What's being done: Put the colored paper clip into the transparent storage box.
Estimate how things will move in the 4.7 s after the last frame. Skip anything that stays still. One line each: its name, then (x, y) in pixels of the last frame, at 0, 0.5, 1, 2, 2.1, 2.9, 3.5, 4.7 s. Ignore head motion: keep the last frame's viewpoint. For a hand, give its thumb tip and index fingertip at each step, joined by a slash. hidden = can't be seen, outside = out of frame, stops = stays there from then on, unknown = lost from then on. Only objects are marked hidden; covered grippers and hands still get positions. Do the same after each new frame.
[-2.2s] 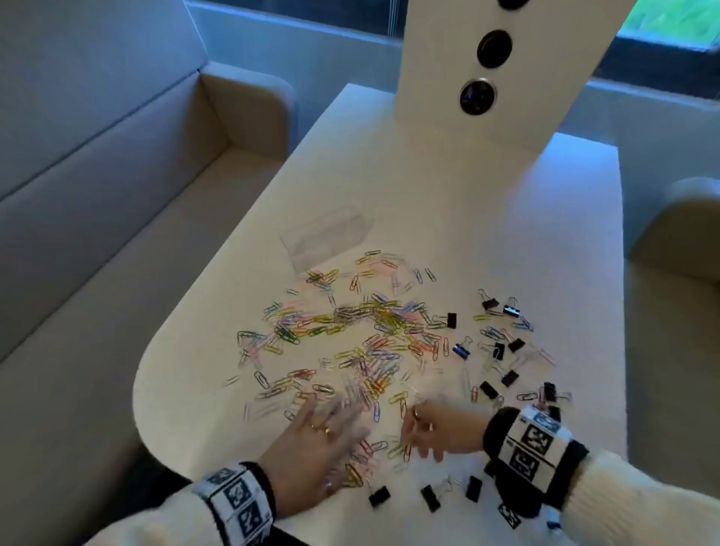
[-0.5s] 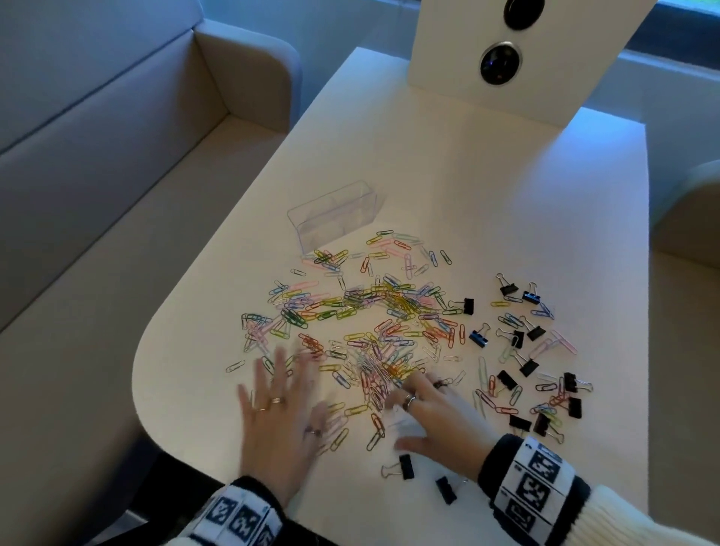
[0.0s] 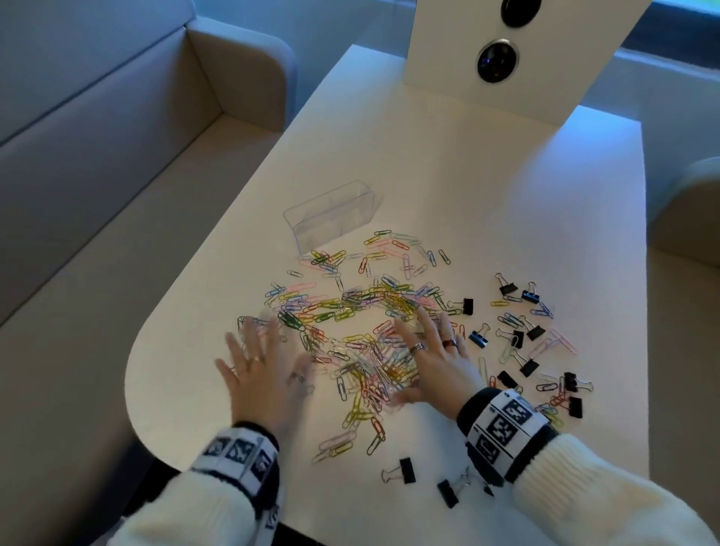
transparent storage box: (331, 217) (331, 217) (331, 217) (331, 217) (331, 217) (331, 218) (312, 236) (273, 203)
pile of colored paper clips: (366, 335) (373, 337) (384, 337) (377, 340) (373, 342) (371, 350) (371, 350) (356, 354)
left hand: (311, 352)/(272, 316) (351, 347)/(332, 308) (389, 285)/(378, 250) (344, 291)/(358, 274) (327, 246)/(337, 224) (321, 246)/(307, 215) (323, 249)/(305, 230) (266, 232)/(242, 207)
right hand: (387, 399)/(399, 315) (398, 356)/(420, 313) (407, 276)/(421, 248) (375, 301)/(375, 275) (370, 309)/(377, 268) (390, 304)/(395, 296) (315, 211)/(304, 211) (288, 273)/(292, 256)

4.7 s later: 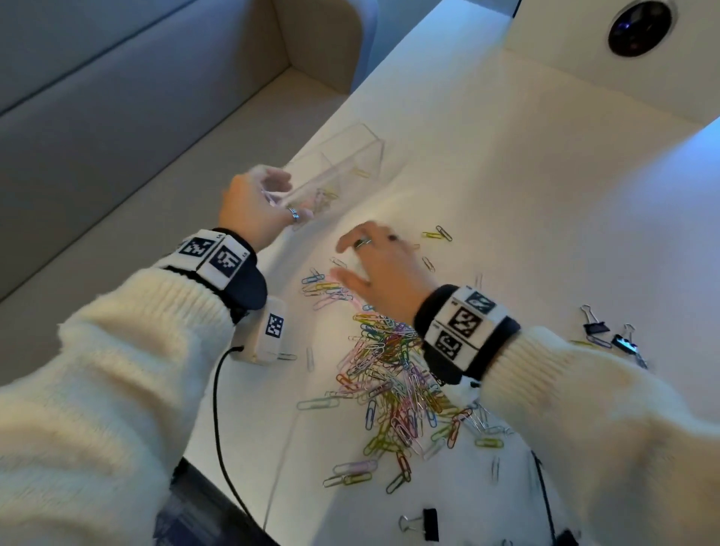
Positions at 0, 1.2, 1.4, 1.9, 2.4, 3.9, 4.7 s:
transparent storage box: (328, 178) (313, 224) (327, 228) (341, 233) (335, 238) (354, 255) (331, 240)
pile of colored paper clips: (394, 371) (407, 369) (407, 369) (408, 373) (420, 374) (388, 390) (387, 402)
left hand: (314, 212)/(292, 178) (296, 258)/(274, 225) (309, 261)/(288, 228) (335, 262)/(305, 229) (390, 318)/(376, 273) (333, 285)/(321, 245) (319, 273)/(295, 236)
right hand: (332, 266)/(340, 245) (399, 246)/(417, 213) (385, 279)/(400, 241) (375, 294)/(376, 258) (445, 293)/(441, 278) (383, 253)/(376, 249) (344, 391)/(325, 343)

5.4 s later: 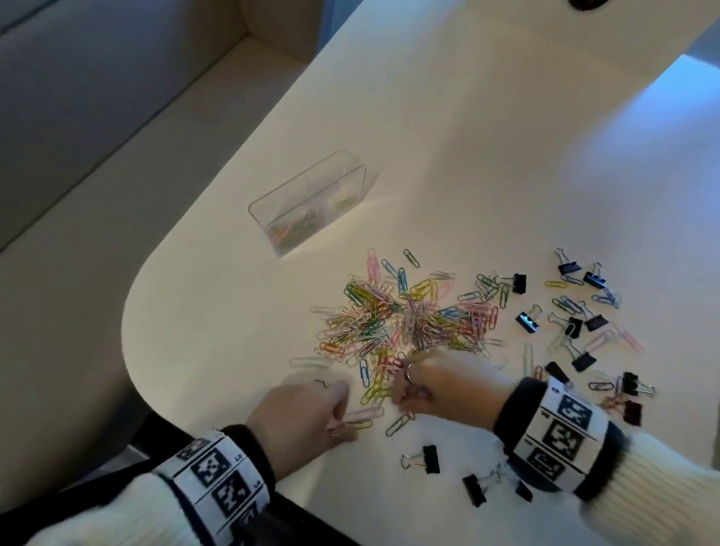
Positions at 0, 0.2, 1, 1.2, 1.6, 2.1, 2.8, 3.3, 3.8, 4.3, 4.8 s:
transparent storage box: (308, 203) (308, 203) (308, 203) (308, 203) (308, 203) (329, 206) (342, 214) (323, 205) (338, 207) (343, 207) (350, 220)
pile of colored paper clips: (396, 326) (390, 325) (398, 336) (383, 337) (384, 336) (384, 336) (384, 336) (382, 349) (408, 346) (406, 343) (386, 348)
left hand: (360, 423)/(339, 403) (362, 358)/(347, 353) (375, 319)/(394, 293) (342, 258)/(362, 238) (324, 216)/(276, 170) (313, 244)/(295, 198) (352, 246)/(338, 198) (315, 237)/(285, 195) (327, 240)/(297, 203) (330, 243)/(301, 203) (333, 256)/(308, 213)
right hand: (395, 399)/(389, 395) (410, 340)/(402, 332) (391, 366)/(399, 299) (396, 348)/(397, 309) (423, 316)/(414, 314) (413, 212)/(412, 203) (333, 197)/(321, 180) (333, 370)/(305, 314) (392, 288)/(395, 248) (432, 302)/(453, 266) (381, 359)/(375, 293)

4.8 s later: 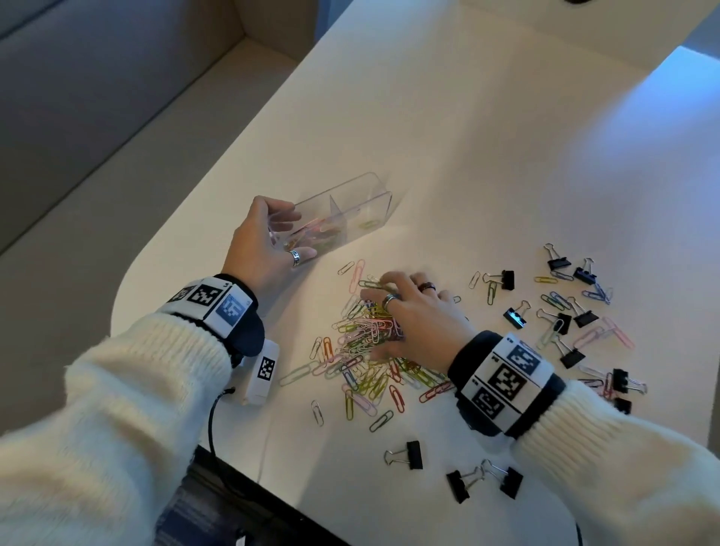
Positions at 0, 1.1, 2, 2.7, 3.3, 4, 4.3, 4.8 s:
transparent storage box: (332, 216) (315, 245) (338, 232) stops
pile of colored paper clips: (371, 343) (372, 355) (368, 362) (422, 355) (423, 352) (391, 356) (373, 359) (373, 359)
left hand: (318, 252)/(293, 210) (313, 267)/(295, 234) (361, 403)/(330, 331) (405, 325)/(396, 274) (411, 309)/(418, 273) (381, 337)/(403, 307) (330, 236)/(322, 187) (328, 270)/(307, 205)
right hand: (365, 355)/(361, 289) (306, 227)/(286, 220) (349, 313)/(347, 270) (450, 323)/(465, 289) (459, 319)/(446, 301) (384, 365)/(402, 314) (413, 334)/(408, 326) (364, 221)/(358, 217)

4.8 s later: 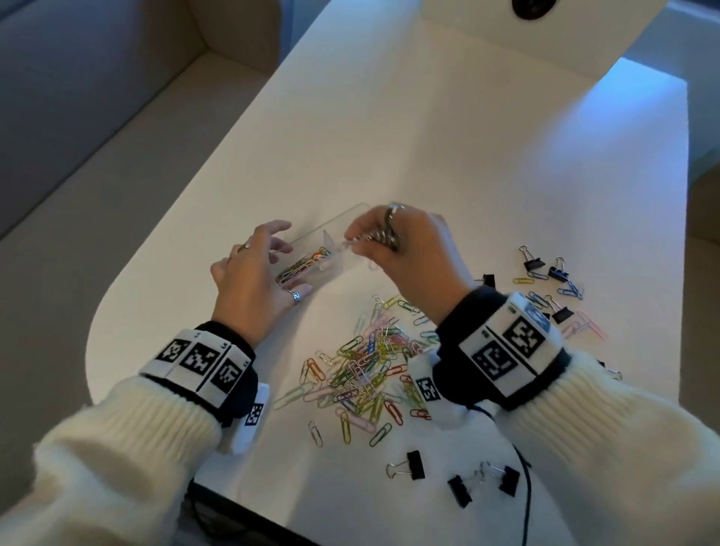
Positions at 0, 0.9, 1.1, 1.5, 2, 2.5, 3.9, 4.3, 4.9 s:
transparent storage box: (321, 250) (315, 255) (326, 250) (326, 250) (326, 250) (326, 250) (309, 264) (337, 249) (332, 254)
pile of colored paper clips: (366, 371) (366, 371) (366, 371) (390, 359) (403, 360) (388, 367) (387, 368) (387, 368) (430, 377)
left hand: (316, 288)/(291, 225) (319, 288)/(290, 221) (309, 300)/(282, 258) (362, 417)/(339, 391) (395, 378)/(377, 329) (364, 297)/(372, 271) (317, 294)/(302, 255) (322, 281)/(296, 222) (421, 359)/(406, 295)
right hand: (352, 240)/(346, 236) (328, 229)/(317, 222) (382, 323)/(373, 325) (374, 425)/(366, 424) (411, 398)/(424, 350) (387, 383)/(378, 333) (302, 251)/(303, 238) (406, 320)/(410, 290) (445, 346)/(456, 302)

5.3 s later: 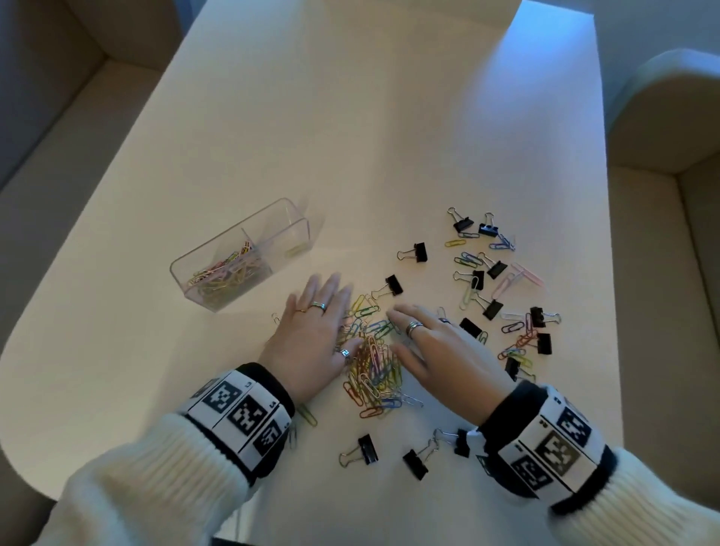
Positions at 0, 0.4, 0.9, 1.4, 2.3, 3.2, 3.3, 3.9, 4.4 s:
pile of colored paper clips: (369, 360) (369, 360) (369, 359) (331, 351) (320, 345) (374, 358) (365, 358) (318, 363) (332, 372)
black binder clip: (477, 279) (477, 279) (430, 295) (422, 302) (439, 305) (460, 281) stops
left hand: (361, 334)/(350, 277) (356, 352)/(342, 299) (341, 343)/(328, 290) (398, 353)/(399, 311) (428, 360)/(429, 307) (376, 339)/(368, 297) (339, 337)/(322, 290) (289, 321)/(312, 296) (253, 299)/(209, 234)
right hand: (386, 338)/(380, 300) (416, 346)/(409, 308) (413, 354)/(415, 326) (423, 305)/(416, 278) (440, 314)/(432, 297) (397, 315)/(400, 293) (380, 333)/(386, 300) (322, 368)/(317, 325) (331, 325)/(328, 315)

